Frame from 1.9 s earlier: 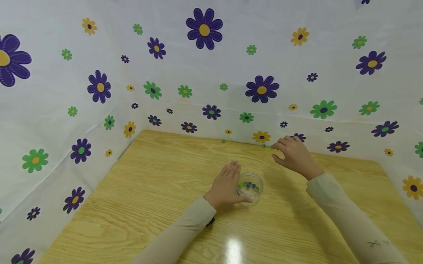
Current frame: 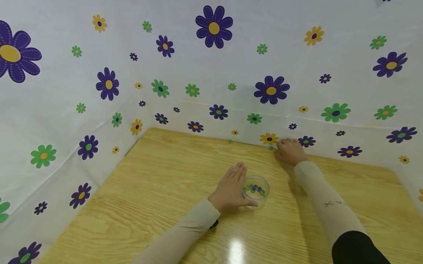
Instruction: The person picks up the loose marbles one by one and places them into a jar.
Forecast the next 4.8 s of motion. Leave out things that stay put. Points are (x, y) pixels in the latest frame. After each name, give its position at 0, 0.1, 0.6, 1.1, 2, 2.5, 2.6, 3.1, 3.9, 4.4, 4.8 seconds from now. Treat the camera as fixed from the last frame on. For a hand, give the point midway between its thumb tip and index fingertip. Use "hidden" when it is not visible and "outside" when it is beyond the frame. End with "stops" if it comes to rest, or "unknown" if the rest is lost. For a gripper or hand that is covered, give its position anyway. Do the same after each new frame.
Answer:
right hand: (267, 149) (267, 148) (267, 149) (267, 149) (270, 153) (272, 155) (273, 155) (273, 159) (264, 170) (256, 178) (251, 184)

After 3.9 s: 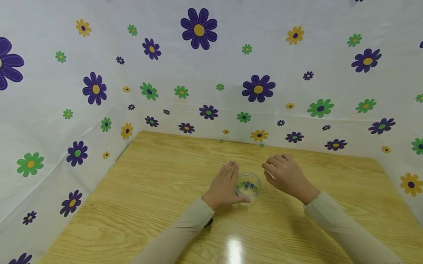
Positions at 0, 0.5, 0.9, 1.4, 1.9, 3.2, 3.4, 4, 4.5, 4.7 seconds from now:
right hand: (255, 167) (247, 176) (242, 181) (240, 183) (242, 182) (250, 158) (250, 154) (253, 148) stops

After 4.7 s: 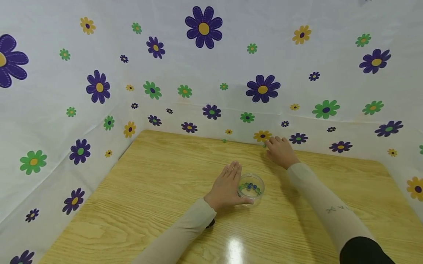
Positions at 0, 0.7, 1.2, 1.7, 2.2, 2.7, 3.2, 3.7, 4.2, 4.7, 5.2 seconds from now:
right hand: (257, 147) (255, 145) (253, 144) (252, 143) (252, 144) (254, 147) (255, 147) (256, 148) (256, 150) (260, 152) (259, 156)

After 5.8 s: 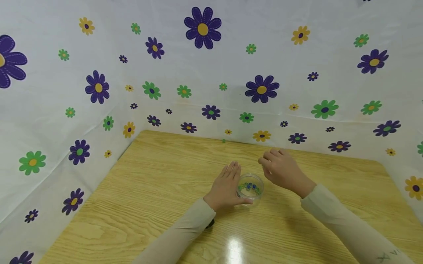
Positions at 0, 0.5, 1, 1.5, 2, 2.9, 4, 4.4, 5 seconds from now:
right hand: (252, 162) (248, 174) (247, 180) (247, 181) (250, 175) (251, 175) (248, 179) stops

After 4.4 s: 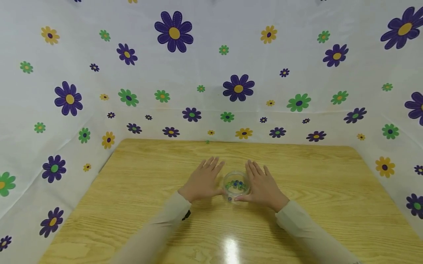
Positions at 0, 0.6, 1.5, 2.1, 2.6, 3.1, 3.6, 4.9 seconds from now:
green glass marble: (208, 142) (208, 142) (208, 142) (208, 142) hidden hidden hidden (212, 153)
left hand: (219, 173) (213, 157) (202, 145) (203, 142) (205, 142) (204, 143) (202, 146) (209, 151)

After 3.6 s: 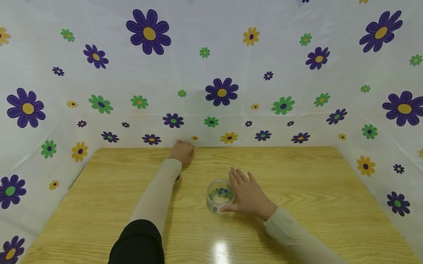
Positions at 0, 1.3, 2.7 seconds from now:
left hand: (187, 152) (194, 158) unknown

